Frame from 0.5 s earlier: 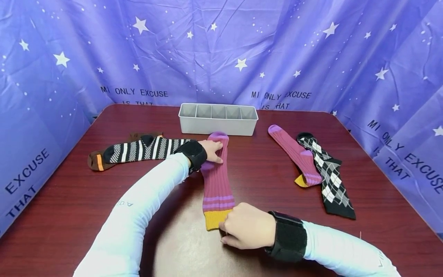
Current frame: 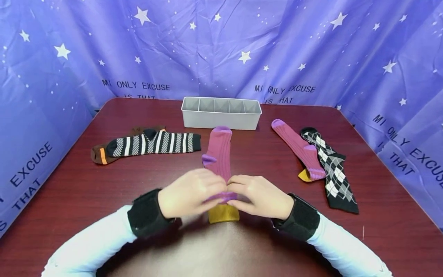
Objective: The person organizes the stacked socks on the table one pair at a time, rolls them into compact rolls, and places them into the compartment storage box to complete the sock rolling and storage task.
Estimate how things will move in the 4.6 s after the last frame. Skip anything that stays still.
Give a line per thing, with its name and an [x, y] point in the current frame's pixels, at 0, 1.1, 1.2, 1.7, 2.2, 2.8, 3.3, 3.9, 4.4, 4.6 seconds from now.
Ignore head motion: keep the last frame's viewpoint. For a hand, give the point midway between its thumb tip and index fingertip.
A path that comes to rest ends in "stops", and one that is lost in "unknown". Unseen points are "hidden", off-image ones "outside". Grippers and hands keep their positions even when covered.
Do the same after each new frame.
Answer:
pink socks with purple toes and yellow cuffs: [220, 168] [218, 169] [218, 169] [219, 169] [219, 168] [218, 168] [219, 167] [218, 170] [214, 180] [214, 180]
left hand: [229, 195] [217, 212] [217, 210] [218, 208] [216, 211] [223, 203] [217, 208] [217, 210] [213, 216] [214, 215]
right hand: [233, 201] [240, 215] [240, 212] [237, 204] [238, 208] [240, 203] [239, 201] [236, 215] [236, 217] [234, 211]

